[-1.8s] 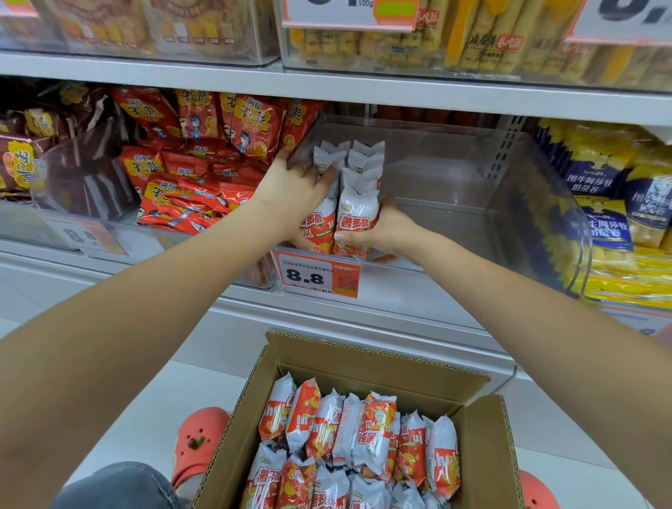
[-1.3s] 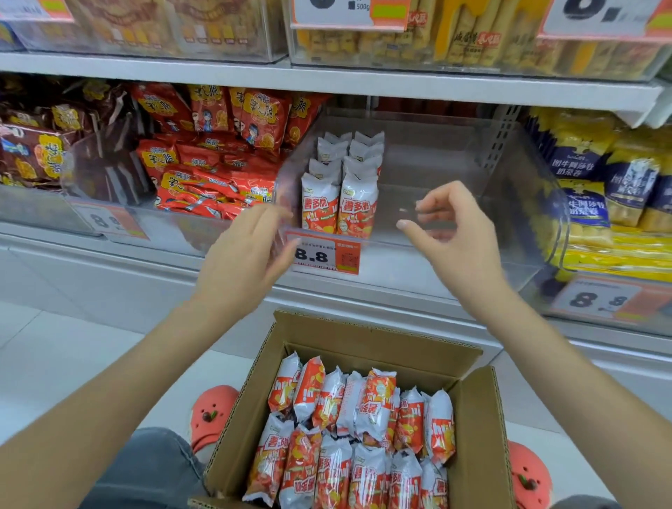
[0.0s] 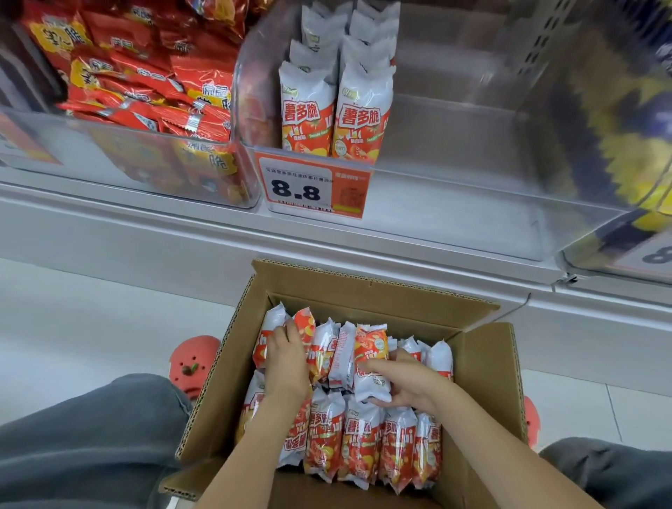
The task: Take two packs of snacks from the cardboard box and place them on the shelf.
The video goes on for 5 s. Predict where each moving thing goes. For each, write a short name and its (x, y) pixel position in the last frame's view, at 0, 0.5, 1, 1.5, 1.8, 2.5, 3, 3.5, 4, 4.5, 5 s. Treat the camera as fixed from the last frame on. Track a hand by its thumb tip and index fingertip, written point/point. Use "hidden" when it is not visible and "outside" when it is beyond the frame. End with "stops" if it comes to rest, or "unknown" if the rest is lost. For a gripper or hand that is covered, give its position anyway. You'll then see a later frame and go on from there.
red and white snack pack: (303, 330) (320, 337) (349, 314) (343, 261) (314, 259) (359, 257) (329, 188) (309, 73) (319, 118) (300, 114) (298, 125)
red and white snack pack: (371, 361) (384, 342) (453, 328) (472, 231) (440, 268) (437, 270) (445, 205) (374, 103) (368, 123) (351, 129) (344, 134)
left hand: (307, 360)/(288, 312) (328, 349)/(314, 317) (345, 319)/(342, 274) (361, 208)/(360, 217) (341, 183)/(356, 221) (421, 254)/(378, 186) (374, 203)/(355, 143) (346, 100)/(322, 28) (336, 154)/(334, 67) (306, 155)/(281, 93) (295, 150)/(306, 86)
right hand: (355, 368)/(370, 360) (367, 356)/(378, 336) (455, 347)/(423, 323) (471, 249)/(476, 219) (462, 248)/(448, 223) (470, 224)/(424, 219) (437, 211)/(446, 154) (336, 118)/(377, 72) (336, 148)/(376, 91) (326, 155)/(368, 96) (315, 152)/(377, 83)

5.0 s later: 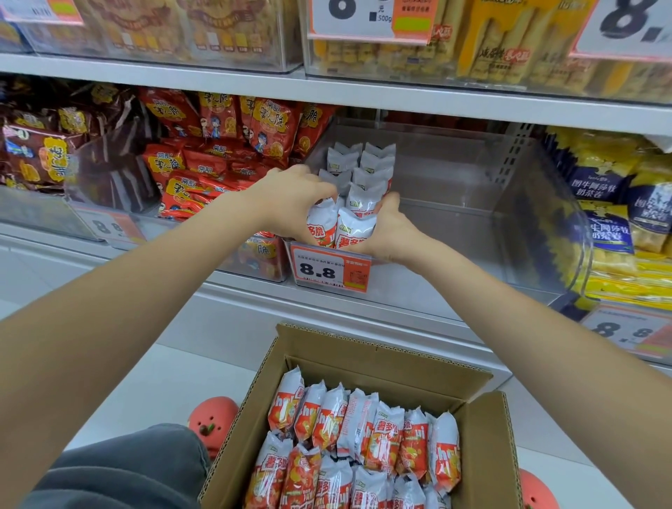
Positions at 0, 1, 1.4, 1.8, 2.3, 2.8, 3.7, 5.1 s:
red and white snack pack: (333, 484) (333, 484) (333, 484) (333, 484) (333, 484) (338, 502) (330, 488) (357, 276)
red and white snack pack: (407, 493) (407, 493) (407, 493) (407, 493) (407, 493) outside (402, 469) (451, 254)
left hand: (318, 243)/(328, 200) (314, 238)/(327, 200) (322, 239)/(331, 202) (377, 306)/(358, 293) outside/(343, 447) outside/(341, 442) (351, 496)/(350, 448) (377, 262)/(381, 251)
right hand: (333, 244)/(379, 197) (347, 246)/(373, 215) (350, 232)/(379, 220) (388, 252)/(410, 262) outside/(408, 449) (387, 481)/(395, 477) (370, 450)/(374, 459) (434, 234)/(418, 253)

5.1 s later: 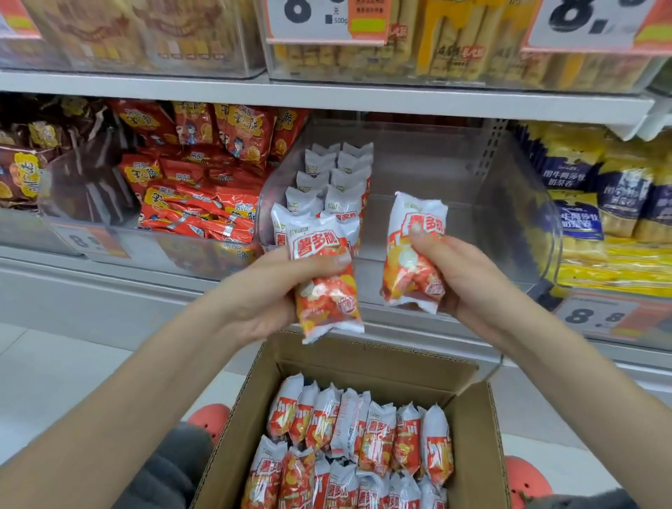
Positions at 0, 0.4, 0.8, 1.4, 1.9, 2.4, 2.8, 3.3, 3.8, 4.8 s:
red and white snack pack: (323, 278) (403, 161) (396, 168) (390, 174) stops
red and white snack pack: (414, 252) (456, 176) (439, 165) (423, 176) stops
left hand: (347, 263)/(354, 251) (419, 155)/(419, 150) unknown
right hand: (404, 232)/(392, 251) (434, 156)/(438, 179) (418, 167)/(433, 162) (406, 180)/(429, 169) (407, 178)/(432, 168) (405, 180)/(434, 171) (407, 171)/(436, 171) (390, 378)/(389, 368) (388, 455)/(400, 443) (371, 421)/(394, 421)

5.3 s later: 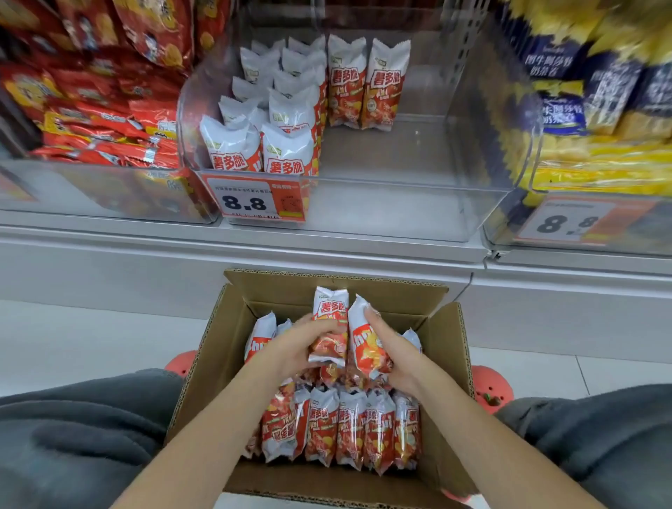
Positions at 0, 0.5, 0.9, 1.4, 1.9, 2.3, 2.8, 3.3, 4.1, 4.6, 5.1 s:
red and white snack pack: (329, 325) (281, 265) (295, 262) (308, 183) (356, 61) (352, 64) (343, 101) stops
red and white snack pack: (369, 338) (374, 279) (378, 260) (386, 197) (413, 97) (391, 92) (380, 102) stops
red and white snack pack: (278, 422) (278, 422) (278, 422) (278, 422) (278, 422) (278, 422) (278, 422) (278, 422) (278, 422) (278, 422) (299, 421)
left hand: (349, 334)/(345, 325) (301, 255)/(310, 252) (330, 257)/(316, 234) (326, 129)/(318, 137) (394, 37)/(350, 25) (368, 69)/(354, 10) (356, 100)/(347, 50) (350, 105)/(347, 57) (346, 224)/(320, 225) (289, 408)/(283, 370) (309, 413)/(275, 382)
right hand: (356, 307)/(349, 327) (380, 250)/(333, 274) (353, 243)/(338, 235) (376, 169)/(351, 167) (383, 69)/(393, 103) (366, 83)/(386, 71) (356, 93)/(387, 82) (364, 90)/(389, 81) (363, 248)/(388, 253) (390, 417)/(399, 418) (363, 419)/(398, 394)

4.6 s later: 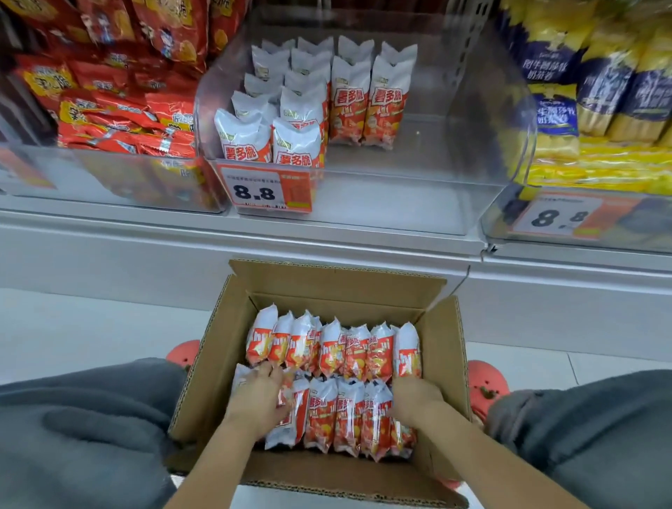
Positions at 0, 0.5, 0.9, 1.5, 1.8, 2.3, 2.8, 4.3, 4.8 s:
red and white snack pack: (281, 411) (300, 411) (305, 409) (303, 255) (311, 229) (302, 193) (358, 70) (350, 120) (345, 118)
red and white snack pack: (403, 430) (388, 391) (386, 397) (389, 261) (463, 180) (473, 84) (414, 82) (390, 119) (387, 122)
left hand: (291, 394)/(285, 359) (310, 400)/(277, 371) (320, 403)/(294, 369) (274, 216)/(298, 251) (287, 195)/(325, 228) (298, 157)/(348, 178) (386, 82)/(349, 34) (366, 103)/(353, 55) (359, 283)/(342, 281)
right hand: (388, 405)/(397, 406) (362, 407)/(396, 384) (359, 415)/(386, 380) (384, 233)/(360, 243) (427, 201)/(402, 188) (460, 97)/(433, 111) (380, 67)/(407, 76) (383, 90)/(425, 79) (359, 311)/(374, 304)

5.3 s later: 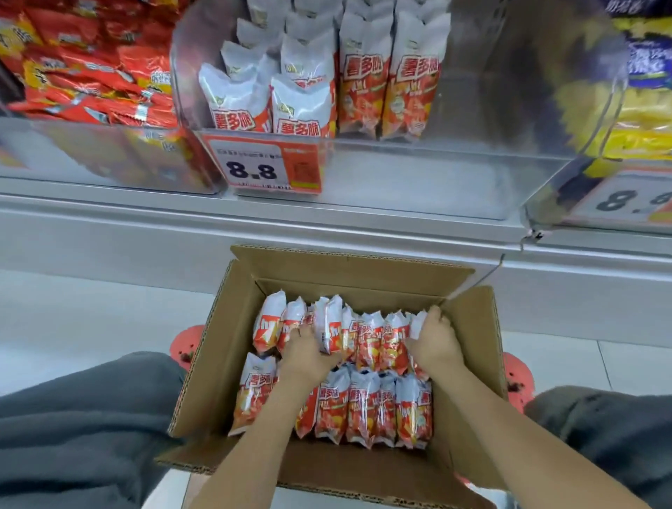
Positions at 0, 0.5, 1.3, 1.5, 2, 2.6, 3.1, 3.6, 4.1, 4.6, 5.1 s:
red and white snack pack: (333, 324) (334, 326) (320, 263) (319, 258) (343, 226) outside (375, 64) (360, 104) (360, 106) (359, 99) (359, 99)
red and white snack pack: (420, 338) (412, 338) (445, 289) (437, 271) (420, 224) outside (429, 85) (407, 107) (413, 106) stops
left hand: (343, 350)/(309, 325) (343, 338)/(319, 323) (352, 277)/(354, 247) (348, 268)/(348, 238) (377, 238)/(374, 211) (376, 26)/outside (402, 80)/outside (372, 134)/(360, 53) (379, 118)/(367, 30) (382, 255)/(381, 240) (332, 368)/(325, 357)
right hand: (406, 336)/(430, 311) (393, 343)/(424, 309) (414, 253)/(384, 278) (429, 211)/(394, 254) (402, 229)/(394, 186) outside (394, 98)/(436, 52) (380, 128)/(437, 53) (391, 126)/(455, 46) (375, 281)/(411, 268) (381, 345)/(408, 319)

